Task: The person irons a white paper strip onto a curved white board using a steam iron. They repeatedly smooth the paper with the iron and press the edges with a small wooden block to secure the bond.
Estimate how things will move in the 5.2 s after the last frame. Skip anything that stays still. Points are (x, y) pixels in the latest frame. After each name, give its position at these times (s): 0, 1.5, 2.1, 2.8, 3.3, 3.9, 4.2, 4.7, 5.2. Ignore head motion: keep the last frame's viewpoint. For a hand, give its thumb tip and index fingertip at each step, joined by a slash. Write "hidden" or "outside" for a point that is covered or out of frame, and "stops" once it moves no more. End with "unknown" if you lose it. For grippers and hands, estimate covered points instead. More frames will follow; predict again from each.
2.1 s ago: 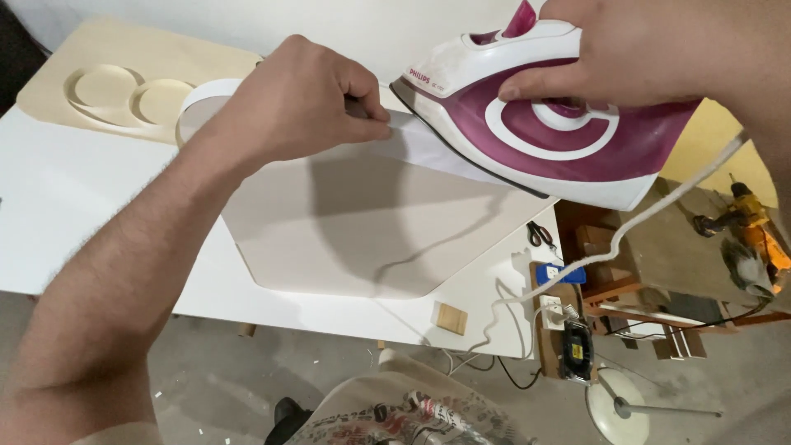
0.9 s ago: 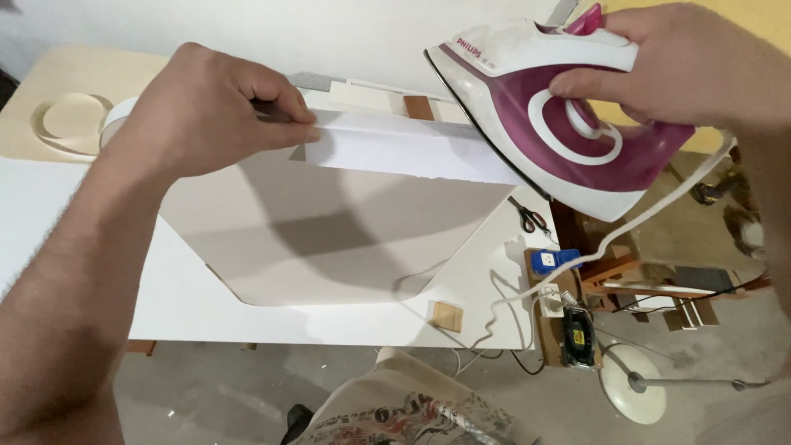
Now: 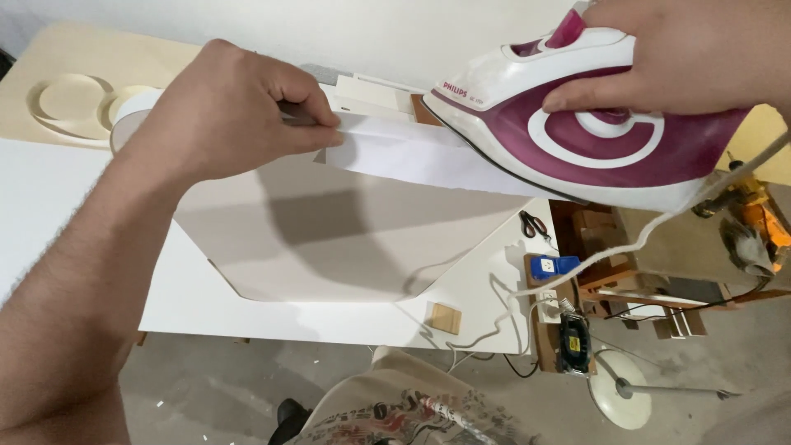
white and purple steam iron: (581, 117) (548, 110) (539, 107) (481, 95) (437, 91) (439, 96) (422, 94) (337, 76) (374, 80)
white paper strip: (420, 155) (400, 159) (387, 152) (338, 143) (292, 149) stops
left hand: (332, 136)/(325, 139) (284, 131)/(266, 117) (329, 134)/(312, 148) (256, 110)/(249, 127) (203, 117)/(199, 118) (195, 131)/(183, 119) (198, 135)/(190, 128) (193, 134)/(184, 127) (187, 134)/(174, 138)
right hand: (549, 103)/(580, 54) (513, 91)/(557, 70) (501, 87)/(556, 66) (433, 74)/(496, 58) (386, 67)/(447, 40) (397, 75)/(442, 53) (379, 77)/(427, 58) (270, 53)/(335, 25) (311, 57)/(375, 27)

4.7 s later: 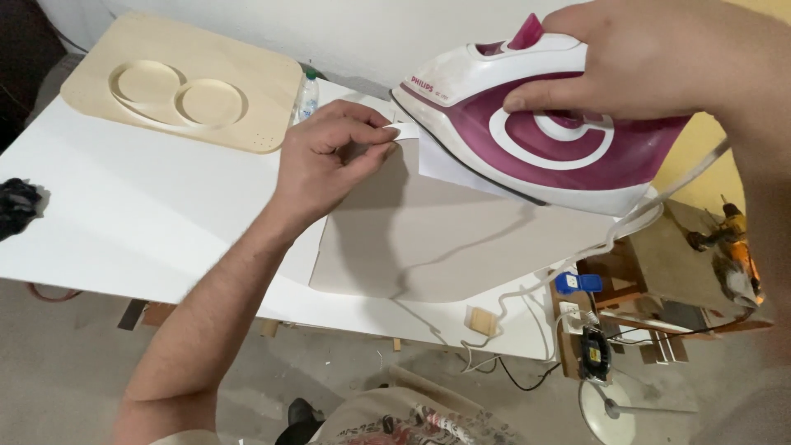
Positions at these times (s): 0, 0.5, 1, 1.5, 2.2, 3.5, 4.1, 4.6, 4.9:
white and purple steam iron: (540, 117) (561, 122) (654, 151) (611, 147) (540, 141) (570, 143) (674, 173) (790, 191) (590, 267)
white paper strip: (451, 168) (451, 168) (451, 168) (451, 168) (451, 168) (451, 168) (531, 184) (581, 168) (553, 137)
left hand: (388, 146)/(391, 140) (388, 146)/(385, 148) (378, 141)/(381, 135) (373, 149)/(376, 145) (377, 166)/(364, 169) (371, 159)/(372, 132) (504, 165)/(522, 181) (513, 145)/(518, 146) (493, 121)/(487, 129)
right hand: (502, 96)/(536, 79) (525, 102)/(560, 83) (625, 138)/(669, 120) (579, 130)/(620, 124) (500, 120)/(538, 95) (531, 126)/(566, 87) (648, 153)/(676, 139) outside (589, 272)/(604, 275)

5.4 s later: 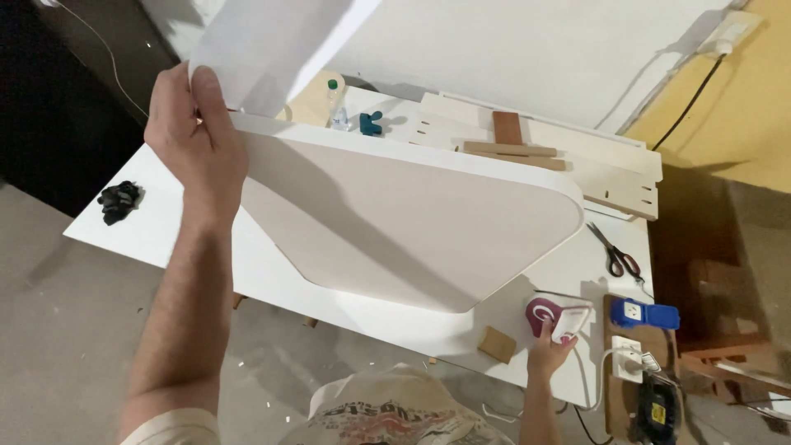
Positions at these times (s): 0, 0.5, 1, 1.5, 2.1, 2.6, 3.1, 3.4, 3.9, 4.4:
white paper strip: (274, 47) (230, 55) (236, 48) (225, 37) (241, 19) (196, 30) (234, 39) (230, 32) (227, 25) (205, 33)
small wooden block: (497, 344) (491, 337) (526, 322) (593, 161) (369, 117) (253, 104) (532, 166) (584, 159) (332, 98) (264, 88)
left hand: (194, 72)/(207, 92) (172, 72)/(190, 98) (171, 75)/(189, 99) (160, 78)/(178, 110) (181, 79)/(185, 67) (181, 78)/(180, 63) (162, 80)/(181, 95) (162, 77)/(180, 103) (185, 68)/(181, 53) (181, 70)/(180, 53)
right hand: (549, 319)/(575, 330) (478, 359)/(499, 332) (521, 345)/(528, 311) (577, 198)/(570, 119) (353, 154)/(373, 120) (248, 144)/(283, 102) (502, 198)/(525, 129) (557, 190)/(565, 135) (335, 134)/(372, 109) (271, 129)/(313, 95)

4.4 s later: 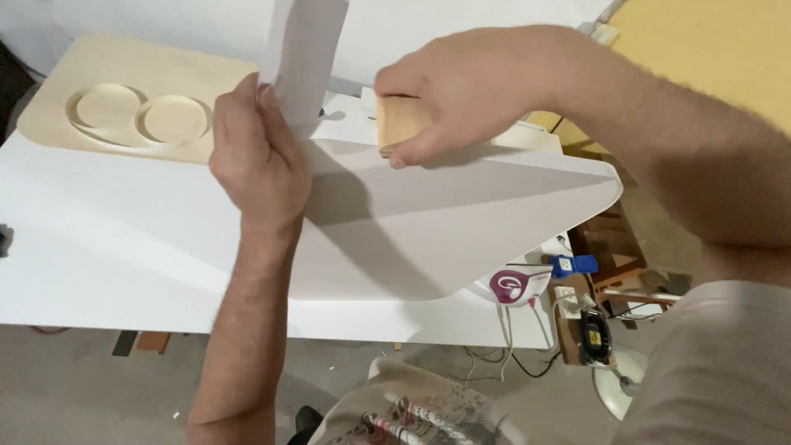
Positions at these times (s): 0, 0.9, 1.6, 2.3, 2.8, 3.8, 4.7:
white paper strip: (303, 59) (290, 37) (315, 56) (278, 69) (256, 77) (384, 116) (359, 138)
small wooden block: (402, 124) (631, 160) (393, 125) (689, 190) (492, 314) (455, 345) (455, 345)
left hand: (261, 100)/(253, 79) (236, 90)/(246, 100) (260, 98)/(252, 78) unknown
right hand: (392, 163)/(422, 124) (566, 196)/(554, 135) (369, 157)/(409, 121) (619, 214)/(604, 160) (479, 313)/(482, 307) (428, 162)/(457, 104) (404, 138)/(387, 120)

